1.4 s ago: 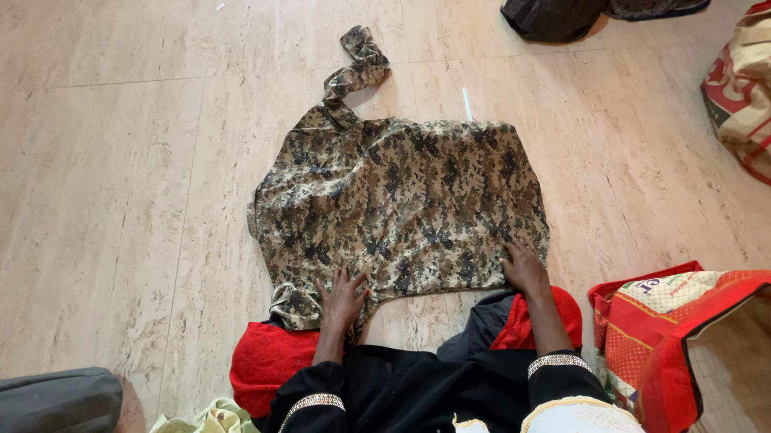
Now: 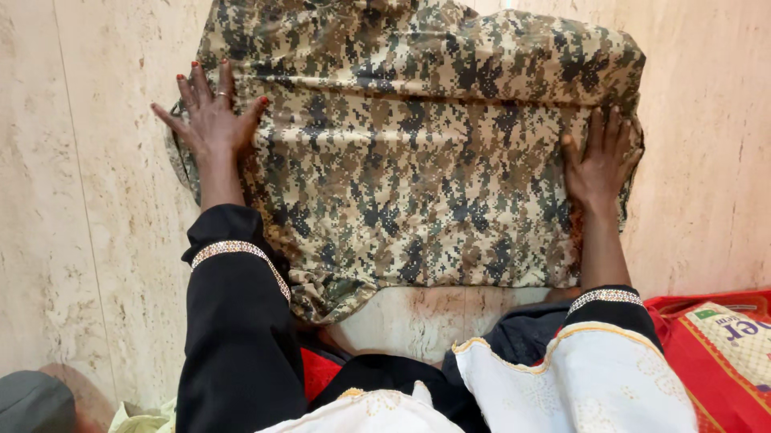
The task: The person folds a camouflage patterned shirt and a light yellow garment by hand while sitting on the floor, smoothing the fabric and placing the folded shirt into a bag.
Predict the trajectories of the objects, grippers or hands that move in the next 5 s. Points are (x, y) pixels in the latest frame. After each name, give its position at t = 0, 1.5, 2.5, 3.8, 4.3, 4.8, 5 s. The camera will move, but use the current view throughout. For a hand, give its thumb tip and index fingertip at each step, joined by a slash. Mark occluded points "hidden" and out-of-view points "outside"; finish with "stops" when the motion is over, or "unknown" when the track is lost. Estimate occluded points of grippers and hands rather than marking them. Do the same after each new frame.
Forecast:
camouflage patterned shirt: (410, 144) (410, 144) (425, 146) (418, 133) (417, 145) (436, 159) (436, 159)
left hand: (257, 99)/(222, 67) (293, 244)/(249, 221) (309, 266)/(304, 279) (262, 254)/(205, 228) (251, 257)/(198, 237) (216, 264)/(207, 243) (459, 342)/(469, 301)
right hand: (565, 133)/(597, 108) (581, 244)/(620, 216) (604, 281)/(595, 252) (620, 245)/(624, 244) (608, 257)/(630, 256) (530, 267)/(555, 242) (499, 284)/(511, 259)

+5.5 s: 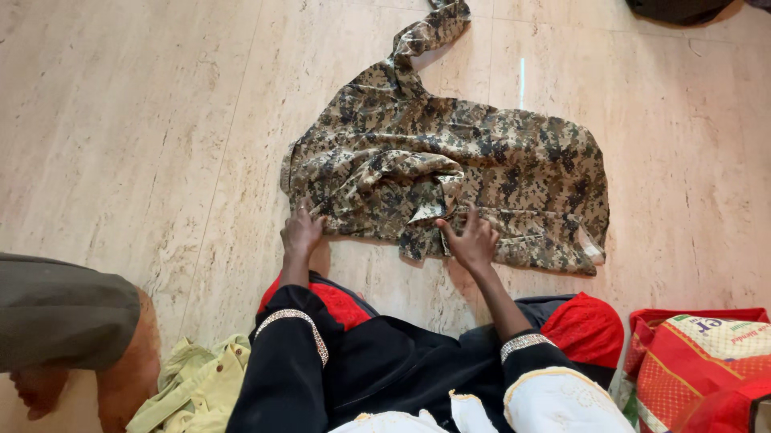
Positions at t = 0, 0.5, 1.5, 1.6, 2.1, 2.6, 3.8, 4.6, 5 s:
left hand: (325, 218)/(303, 198) (317, 226)/(313, 220) (314, 225)/(312, 219) (315, 224)/(313, 219) (314, 225)/(316, 215) (314, 223)/(317, 214) (329, 224)/(325, 207) (341, 225)/(335, 211) (342, 236)/(337, 222)
right hand: (441, 224)/(472, 205) (528, 159)/(532, 145) (548, 192)/(522, 176) (546, 185)/(546, 173) (575, 255)/(569, 222) (627, 190)/(626, 185) (561, 265)/(564, 235) (419, 188)/(428, 188) (420, 184)/(428, 190)

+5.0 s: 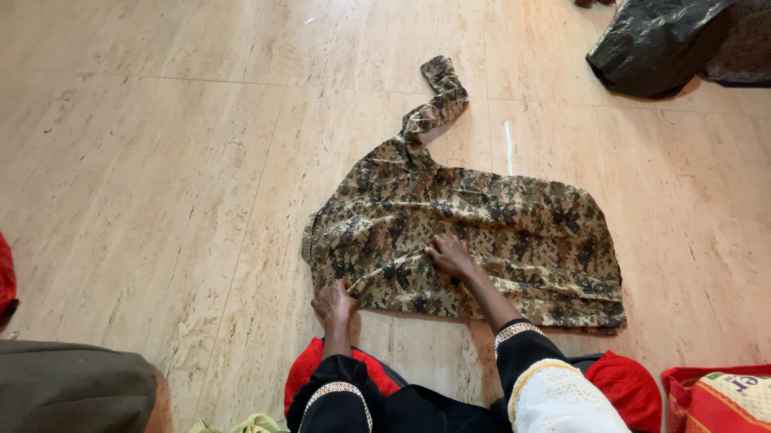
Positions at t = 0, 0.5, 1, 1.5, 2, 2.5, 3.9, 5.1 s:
camouflage patterned shirt: (458, 241) (452, 243) (451, 241) (462, 247) (458, 261) (460, 264) (439, 260) (447, 274)
left hand: (352, 304)/(346, 290) (359, 310)/(347, 289) (362, 287)/(346, 294) (357, 291)/(346, 287) (348, 311)/(336, 306) (343, 300)/(338, 292) (362, 274)/(356, 273) (439, 248)/(443, 225)
right hand: (426, 248)/(434, 253) (412, 257)/(415, 246) (439, 283)/(441, 264) (560, 290)/(581, 271) (556, 309)/(582, 291) (560, 280)/(570, 270) (524, 252)/(526, 220) (474, 238)/(468, 217)

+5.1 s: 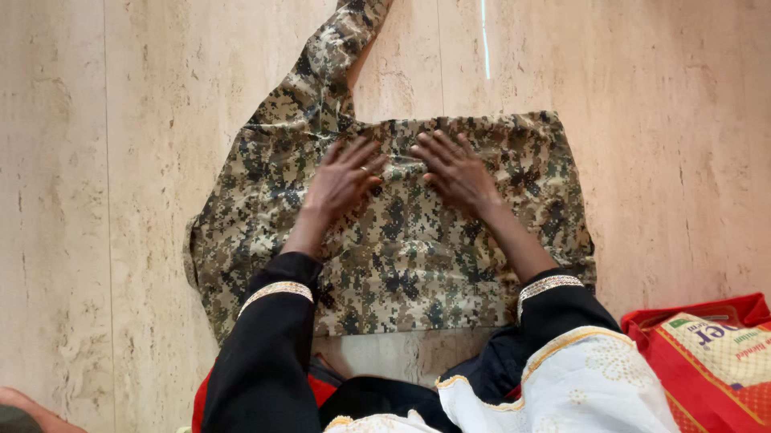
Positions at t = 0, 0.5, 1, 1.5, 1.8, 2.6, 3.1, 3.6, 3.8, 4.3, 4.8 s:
camouflage patterned shirt: (392, 223) (387, 198) (386, 198) (389, 246) (389, 244) (398, 249) (396, 240) (388, 247) (388, 246) (377, 245) (379, 266)
left hand: (380, 189)/(385, 156) (275, 112)/(235, 89) (233, 146)/(217, 144) (248, 242)/(233, 227) (250, 247)/(238, 225) (285, 241)/(257, 226) (280, 235)/(253, 223) (277, 236)/(250, 224) (276, 237)/(247, 227) (271, 235)/(250, 225) (250, 237)/(250, 221)
right hand: (425, 173)/(419, 142) (506, 104)/(517, 91) (539, 154)/(543, 152) (524, 241)/(528, 235) (534, 241)/(534, 236) (362, 144)/(310, 121) (411, 140)/(401, 131) (338, 136)/(296, 108) (353, 123)/(339, 101) (458, 109)/(474, 109) (610, 211)/(596, 203)

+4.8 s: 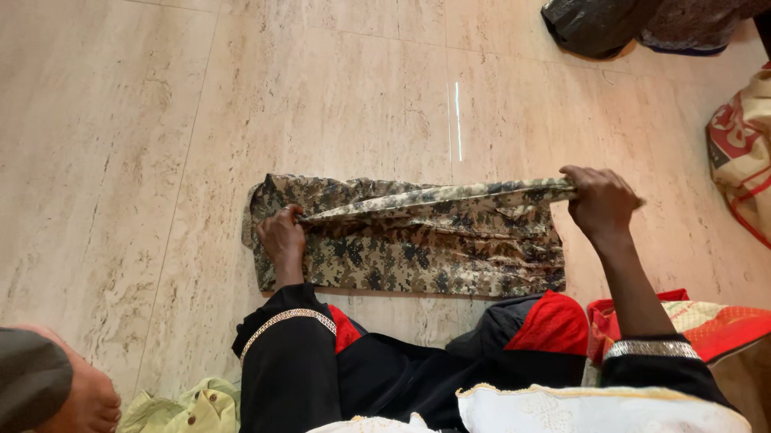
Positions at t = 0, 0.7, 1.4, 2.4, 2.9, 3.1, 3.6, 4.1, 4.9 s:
camouflage patterned shirt: (407, 237) (421, 241) (418, 237) (409, 242) (410, 244) (408, 249) (374, 238) (368, 237) (366, 237)
left hand: (295, 224)/(297, 210) (289, 225)/(300, 215) (285, 221)/(292, 214) (392, 266)/(387, 235) (394, 266)/(390, 235) (395, 267)/(387, 236) (407, 275)/(397, 241) (408, 278)/(403, 250) (411, 272)/(407, 248)
right hand: (573, 177)/(564, 175) (631, 296)/(624, 262) (591, 248)/(586, 215) (551, 230)/(562, 244) (548, 231)/(566, 231) (532, 224)/(544, 222) (437, 220)/(466, 207) (436, 216)/(454, 215) (474, 231)/(480, 215)

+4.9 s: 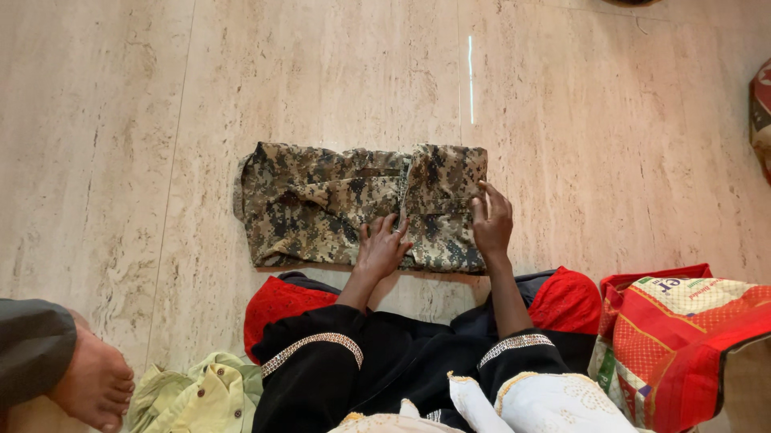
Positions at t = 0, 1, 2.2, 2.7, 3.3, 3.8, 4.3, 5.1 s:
camouflage patterned shirt: (364, 207) (365, 205) (351, 206) (403, 223) (361, 212) (368, 209) (434, 162) (421, 223)
left hand: (410, 242)/(406, 218) (427, 224)/(421, 175) (399, 222)/(378, 182) (445, 250)/(439, 206) (336, 215)/(303, 187) (349, 216)/(327, 189) (315, 208)/(335, 195) (376, 197)/(371, 188)
right hand: (476, 201)/(483, 183) (434, 218)/(454, 189) (453, 214)/(465, 209) (486, 241)/(508, 215) (365, 223)/(369, 194) (397, 225)/(397, 212) (441, 227)/(412, 203) (459, 200)/(471, 184)

